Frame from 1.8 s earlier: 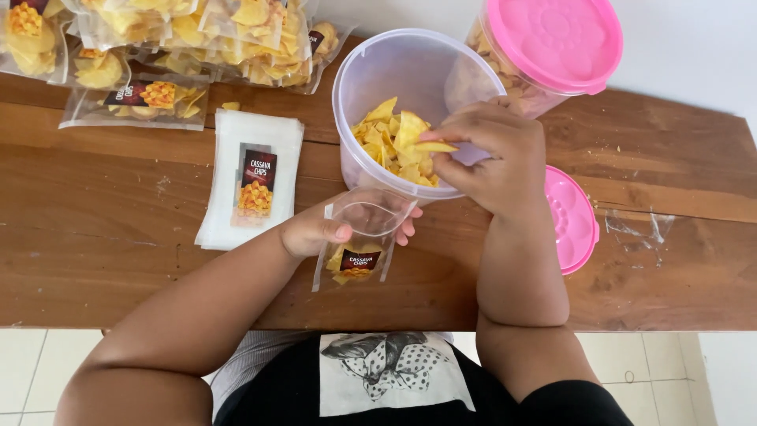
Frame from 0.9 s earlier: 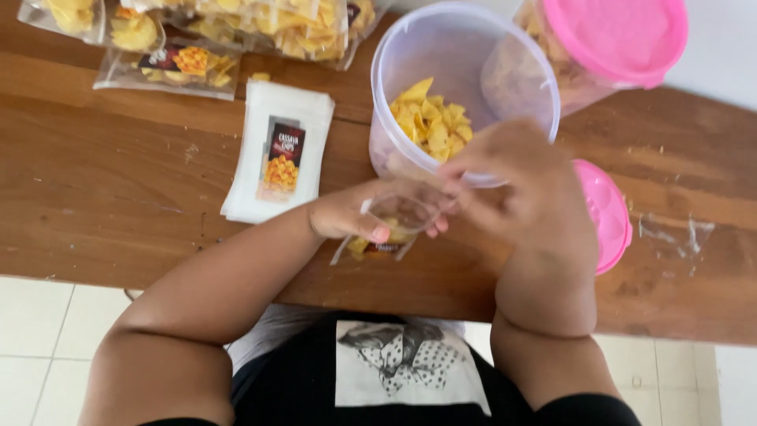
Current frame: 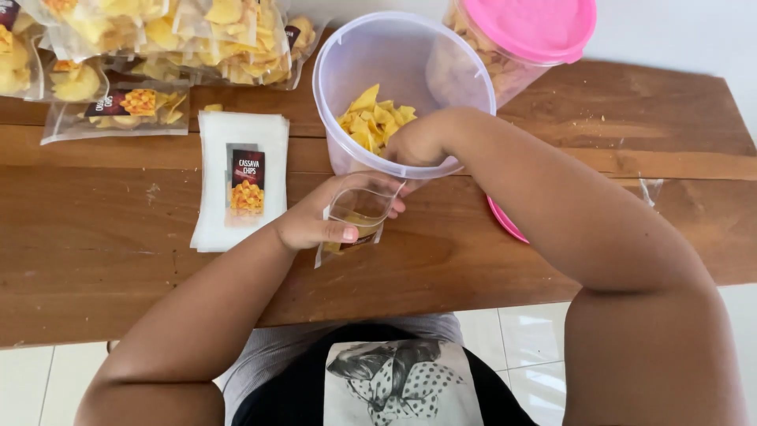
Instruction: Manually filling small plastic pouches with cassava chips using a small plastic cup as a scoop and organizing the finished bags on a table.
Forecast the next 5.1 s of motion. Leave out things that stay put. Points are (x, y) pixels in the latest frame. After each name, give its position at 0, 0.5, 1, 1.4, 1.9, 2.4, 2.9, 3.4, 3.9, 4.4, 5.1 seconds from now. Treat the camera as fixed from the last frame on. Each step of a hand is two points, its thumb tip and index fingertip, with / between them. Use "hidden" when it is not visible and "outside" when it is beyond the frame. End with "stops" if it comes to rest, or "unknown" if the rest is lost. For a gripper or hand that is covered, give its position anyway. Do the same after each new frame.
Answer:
clear cassava chips pouch: (355, 220) (354, 221) (354, 220) (352, 230) (346, 227) (350, 221) (353, 222) (350, 230) (344, 236) (344, 237) (357, 228)
yellow cassava chip: hidden hidden (415, 145) (372, 186) hidden hidden hidden hidden hidden hidden hidden
yellow cassava chip: hidden hidden hidden hidden hidden hidden (410, 160) (369, 193) (346, 213) hidden hidden
left hand: (355, 241)/(402, 188) (359, 230)/(398, 188) (355, 230)/(402, 188) (348, 235)/(404, 195) (341, 226)/(394, 190) (347, 221)/(395, 188) (349, 223)/(396, 189) (349, 231)/(401, 186) (344, 232)/(400, 211) (339, 224)/(384, 201) (360, 193)/(367, 182)
right hand: (402, 191)/(395, 186) (405, 157)/(399, 166) (421, 162)/(412, 147) (380, 173)/(371, 168) (381, 114)/(382, 117) (390, 162)/(388, 179) (424, 177)/(411, 157) (384, 199)/(351, 192) (354, 195)/(351, 200) (360, 230)/(355, 205) (369, 190)/(373, 187)

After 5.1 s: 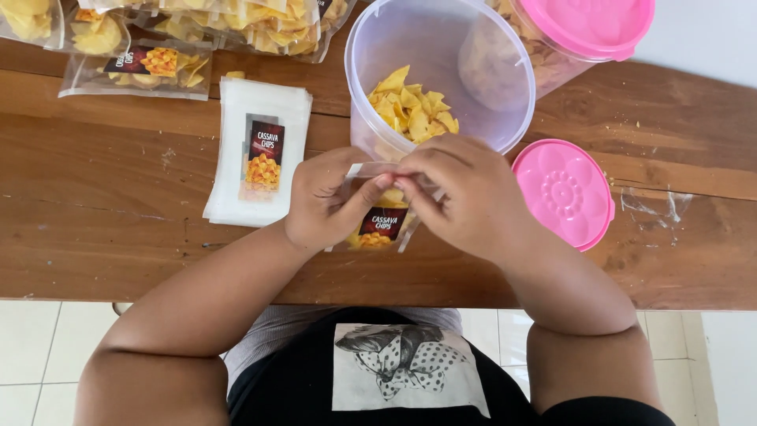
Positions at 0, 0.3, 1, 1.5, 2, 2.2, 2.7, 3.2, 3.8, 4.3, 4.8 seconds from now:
clear cassava chips pouch: (381, 215) (373, 227) (116, 150) (115, 131) (116, 147) stops
clear cassava chips pouch: (263, 154) (263, 154) (263, 154) (263, 154) (263, 154) (263, 154) (263, 154) (260, 156) (341, 135) (397, 87) (368, 74)
left hand: (388, 179)/(396, 168) (375, 174)/(382, 184) (135, 165)/(103, 164) (136, 155)/(122, 179) (241, 192)/(211, 194) (226, 185)/(211, 188) (242, 179)/(206, 157) (250, 135)/(224, 121) (361, 148)/(321, 151) (449, 205)/(455, 113) (426, 186)/(415, 141)
right hand: (397, 176)/(402, 174) (385, 183)/(432, 194) (181, 228)/(156, 181) (185, 182)/(164, 114) (287, 226)/(294, 189) (303, 231)/(304, 192) (298, 256)/(292, 201) (301, 259)/(293, 202) (402, 149)/(392, 133) (421, 193)/(435, 104) (390, 210)/(423, 102)

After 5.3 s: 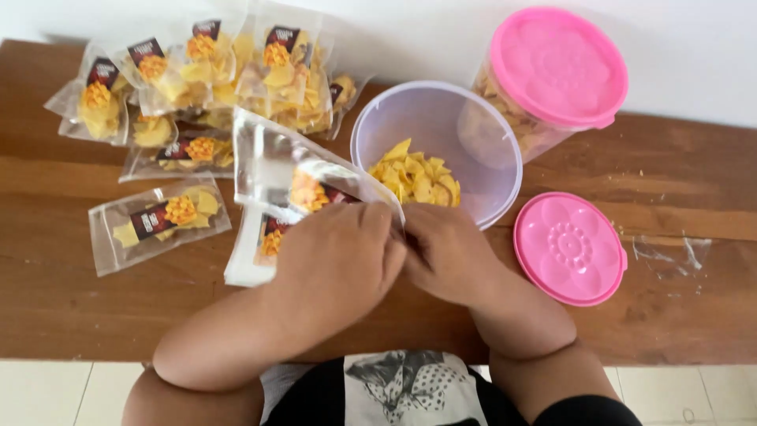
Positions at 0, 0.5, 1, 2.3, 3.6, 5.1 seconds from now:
clear cassava chips pouch: (310, 175) (326, 225) (311, 206) (383, 269) (349, 247) (391, 274)
left hand: (392, 237)/(375, 235) (407, 259)/(426, 161) (391, 210)/(397, 126) (396, 323)/(452, 260) (323, 301)/(413, 237) (395, 305)/(429, 243)
right hand: (394, 239)/(409, 244) (423, 226)/(459, 239) (453, 193)/(439, 175) (489, 281)/(462, 266) (434, 229)/(409, 207) (441, 189)/(434, 172)

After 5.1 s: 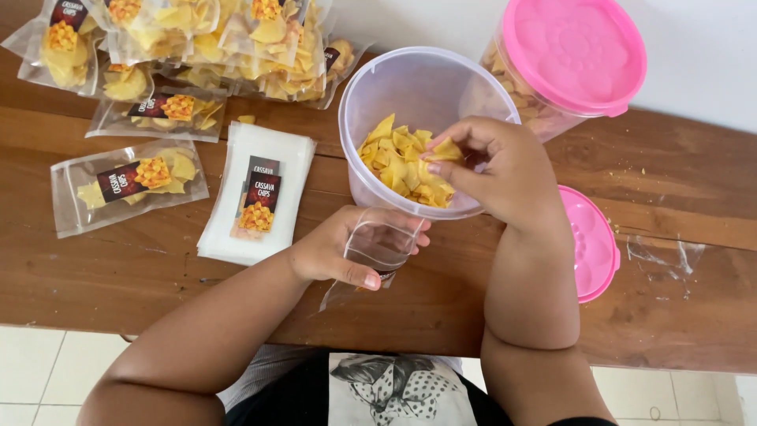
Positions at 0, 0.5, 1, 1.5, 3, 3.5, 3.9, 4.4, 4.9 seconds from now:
clear cassava chips pouch: (374, 254) (368, 262) (364, 263) (357, 249) (374, 262) (370, 281) (367, 278) (377, 255) (384, 255)
pinch of cassava chips: (444, 151) (408, 234) (379, 230) hidden hidden hidden hidden hidden hidden
pinch of cassava chips: hidden hidden hidden hidden (459, 157) (401, 242) (391, 255) hidden hidden
left hand: (377, 288)/(420, 224) (386, 287)/(417, 241) (373, 300)/(410, 249) (354, 289)/(407, 221) (379, 287)/(421, 229) (374, 290)/(428, 233) (369, 297)/(415, 259) (385, 282)/(427, 226) (386, 285)/(431, 231)
right hand: (439, 167)/(433, 147) (399, 243)/(391, 224) (363, 252)/(380, 232) (417, 233)/(410, 205) (460, 177)/(442, 151) (415, 259)/(374, 238) (402, 270)/(381, 258) (439, 209)/(416, 198) (420, 220)/(401, 218)

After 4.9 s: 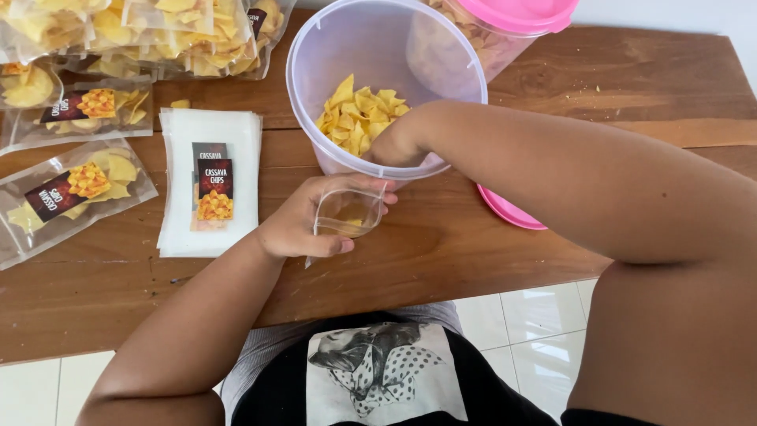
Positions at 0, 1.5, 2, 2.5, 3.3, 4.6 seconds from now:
clear cassava chips pouch: (347, 217) (336, 242) (326, 250) (319, 227) (346, 226) (337, 225)
left hand: (354, 245)/(389, 183) (331, 247)/(384, 199) (282, 202)/(371, 205) (328, 264)/(360, 200) (349, 267)/(383, 195) (332, 243)/(379, 198)
right hand: (381, 177)/(363, 179) (357, 196)/(342, 196) (359, 247)/(364, 218) (355, 102)/(348, 109) (388, 179)/(366, 151) (398, 148)/(376, 124)

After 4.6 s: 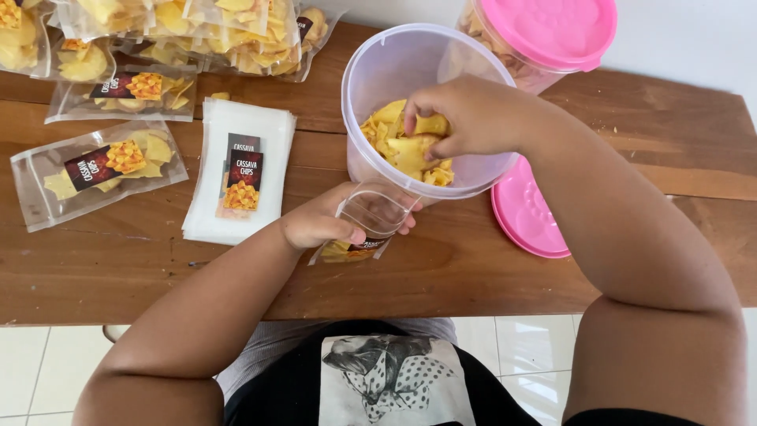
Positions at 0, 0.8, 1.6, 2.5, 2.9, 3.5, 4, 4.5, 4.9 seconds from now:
clear cassava chips pouch: (367, 225) (359, 242) (358, 233) (338, 252) (368, 234) (386, 254) (352, 283) (59, 182) (35, 135)
pinch of cassava chips: (419, 142) (361, 205) (388, 176) hidden hidden hidden hidden hidden hidden
left hand: (362, 241)/(409, 204) (357, 239)/(410, 209) (353, 245)/(407, 207) (333, 219)/(399, 197) (387, 214)/(374, 185) (390, 226)/(384, 230) (343, 248)/(333, 248) outside (12, 179)/(6, 207)
right hand: (430, 160)/(411, 135) (390, 199)/(357, 203) (404, 191)/(360, 185) (363, 268)/(370, 245) (396, 229)/(409, 223) (401, 224)/(406, 225) (363, 244)/(393, 238) (143, 220)/(62, 161) (103, 185)/(142, 142)

